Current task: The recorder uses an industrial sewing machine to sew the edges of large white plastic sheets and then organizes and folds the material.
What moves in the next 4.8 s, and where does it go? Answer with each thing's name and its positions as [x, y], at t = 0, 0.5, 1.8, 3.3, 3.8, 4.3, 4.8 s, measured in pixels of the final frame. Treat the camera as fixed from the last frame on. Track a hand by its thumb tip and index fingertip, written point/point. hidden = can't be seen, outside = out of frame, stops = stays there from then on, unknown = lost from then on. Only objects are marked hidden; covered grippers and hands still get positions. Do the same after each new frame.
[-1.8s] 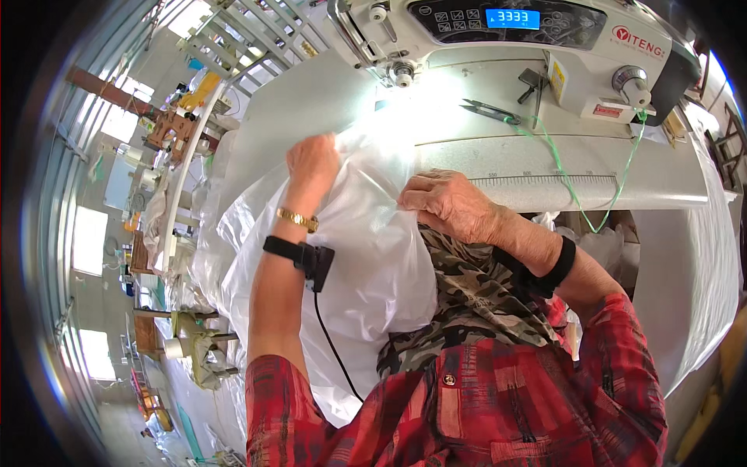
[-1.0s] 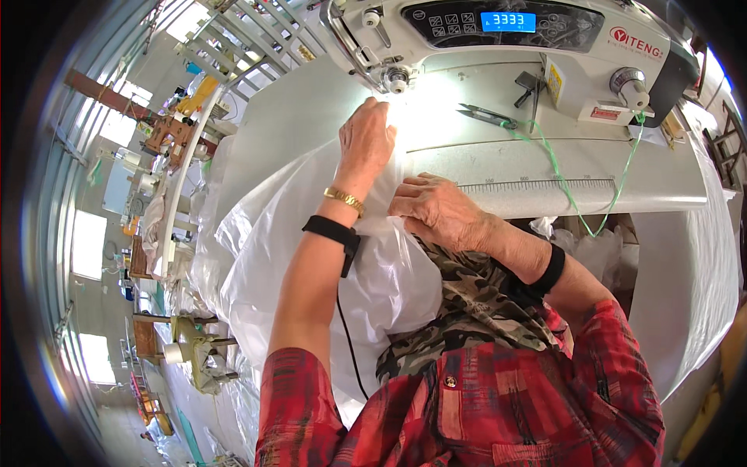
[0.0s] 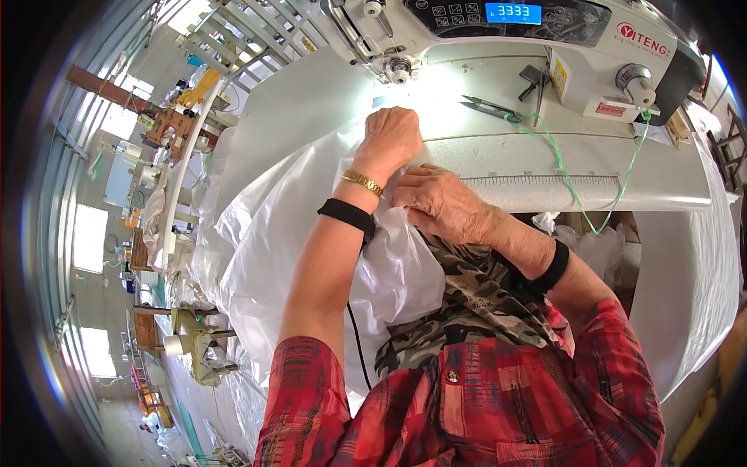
large white plastic sheet: [303, 233] [306, 233] [316, 235] [313, 251] [316, 246] [318, 259] [332, 261]
left hand: [411, 130]/[399, 136] [402, 131]/[398, 140] [415, 135]/[410, 118] [412, 126]/[408, 116] [411, 123]/[411, 112] [424, 206]/[419, 175] [394, 300]/[388, 295]
right hand: [410, 214]/[406, 206] [408, 200]/[401, 188] [416, 110]/[421, 106] [429, 117]/[429, 117] [425, 117]/[430, 114] [450, 217]/[438, 203] [452, 275]/[459, 279]

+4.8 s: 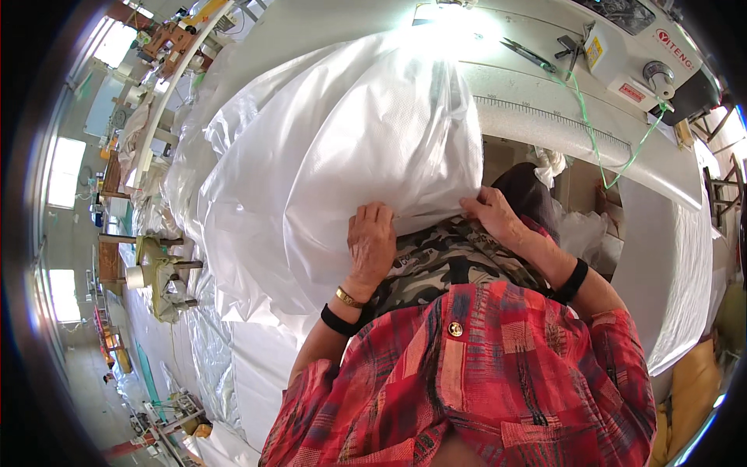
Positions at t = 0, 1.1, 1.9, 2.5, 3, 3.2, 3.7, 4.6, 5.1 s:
large white plastic sheet: [333, 169] [332, 176] [333, 178] [320, 174] [328, 174] [317, 160] [316, 147] [313, 173] [313, 165]
left hand: [394, 220]/[389, 213] [393, 207]/[387, 211] [406, 202]/[405, 211] [418, 215]/[421, 213] [415, 208]/[415, 220] [375, 195]/[373, 200] [393, 208]/[391, 206] [402, 210]/[391, 182] [387, 191]/[385, 182]
right hand: [459, 204]/[462, 211] [410, 268]/[409, 243] [421, 262]/[427, 250] [447, 228]/[464, 220] [418, 261]/[423, 248] [423, 223]/[426, 206] [321, 187]/[311, 182] [418, 151]/[418, 140] [421, 134]/[427, 125]

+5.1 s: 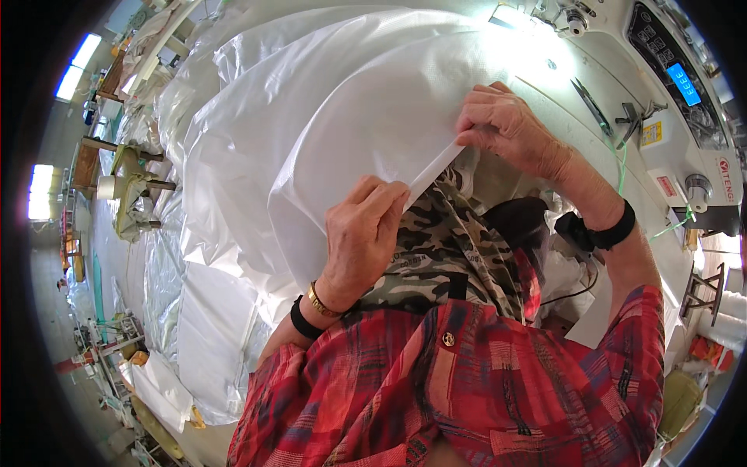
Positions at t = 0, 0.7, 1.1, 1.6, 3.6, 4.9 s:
large white plastic sheet: [327, 134] [329, 124] [345, 118] [360, 102] [337, 105] [349, 140]
left hand: [403, 194]/[404, 184] [397, 200]/[398, 185] [417, 213]/[429, 202] [426, 209]/[437, 200] [285, 266]/[281, 250] [260, 179]/[273, 181]
right hand: [459, 144]/[469, 136] [491, 89]/[504, 79] [494, 66]/[509, 51] [488, 85]/[511, 64] [422, 163]/[424, 168] [433, 214]/[442, 215]

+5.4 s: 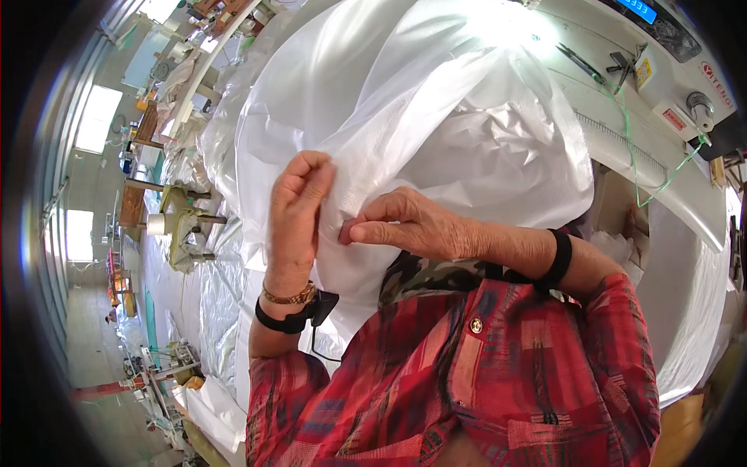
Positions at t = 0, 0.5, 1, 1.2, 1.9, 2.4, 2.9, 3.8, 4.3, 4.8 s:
large white plastic sheet: [379, 128] [389, 124] [400, 96] [395, 90] [381, 87] [384, 94] [378, 100] [344, 122] [344, 122] [385, 155]
left hand: [330, 167]/[336, 166] [400, 176]/[389, 162] [397, 126]/[409, 129] [399, 112]/[404, 126] [410, 105]/[419, 119] [409, 102]/[418, 116] [432, 122]/[439, 121] [462, 131]/[470, 132] [465, 126]/[466, 151] [414, 87]/[401, 96]
right hand: [355, 237]/[355, 240] [364, 282]/[358, 258] [418, 205]/[410, 181] [441, 169]/[427, 127] [430, 155]/[433, 141] [424, 180]/[425, 192] [585, 167]/[598, 157] [473, 165]/[482, 167] [449, 176]/[454, 165] [422, 165]/[420, 140]

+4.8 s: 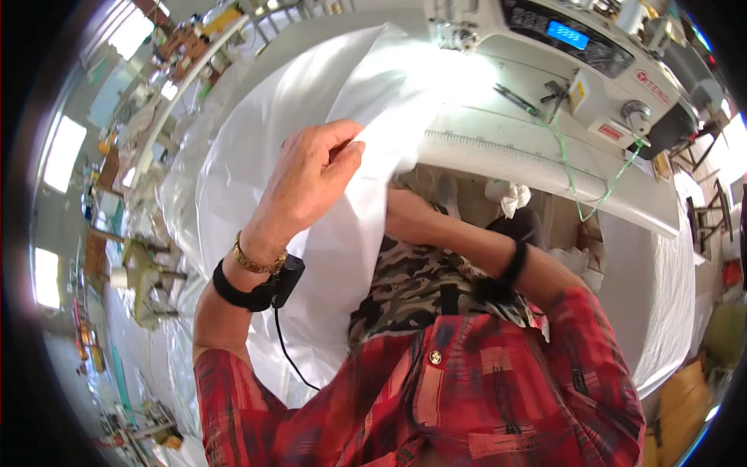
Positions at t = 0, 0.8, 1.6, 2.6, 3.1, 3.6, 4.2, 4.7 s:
large white plastic sheet: [338, 210] [302, 181] [300, 179] [304, 184] [317, 173] [333, 143] [324, 135] [315, 138]
left hand: [362, 147]/[351, 156] [380, 238]/[386, 210] [415, 174]/[411, 142] [421, 163]/[414, 150] [412, 164]/[414, 146] [427, 176]/[432, 156] [436, 129]/[439, 114] [442, 91]/[439, 89]
right hand: [374, 216]/[370, 192] [419, 161]/[411, 152] [422, 153]/[426, 148] [433, 138]/[430, 133] [430, 122]/[432, 117] [431, 109]/[448, 95] [442, 102]/[452, 92] [456, 95]/[456, 91]

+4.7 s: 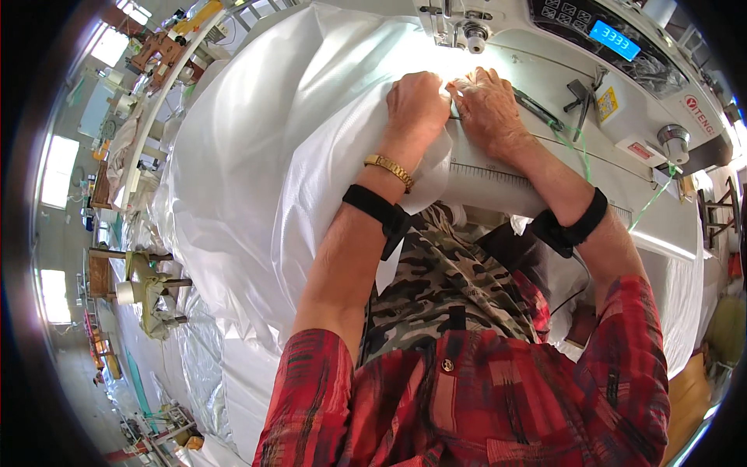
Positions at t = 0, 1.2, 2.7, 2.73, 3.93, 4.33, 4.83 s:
large white plastic sheet: [292, 163] [287, 226] [307, 187] [308, 186] [309, 234] [319, 261] [324, 281]
left hand: [442, 94]/[438, 90] [220, 293]/[224, 283] [333, 323]/[325, 324] [333, 320]/[325, 320] [397, 339]/[381, 317] [348, 315]/[358, 308] [408, 361]/[380, 349]
right hand: [459, 97]/[458, 91] [381, 290]/[392, 274] [331, 272]/[317, 269] [331, 272]/[317, 270] [380, 361]/[373, 343] [391, 339]/[384, 334] [386, 372]/[381, 354]

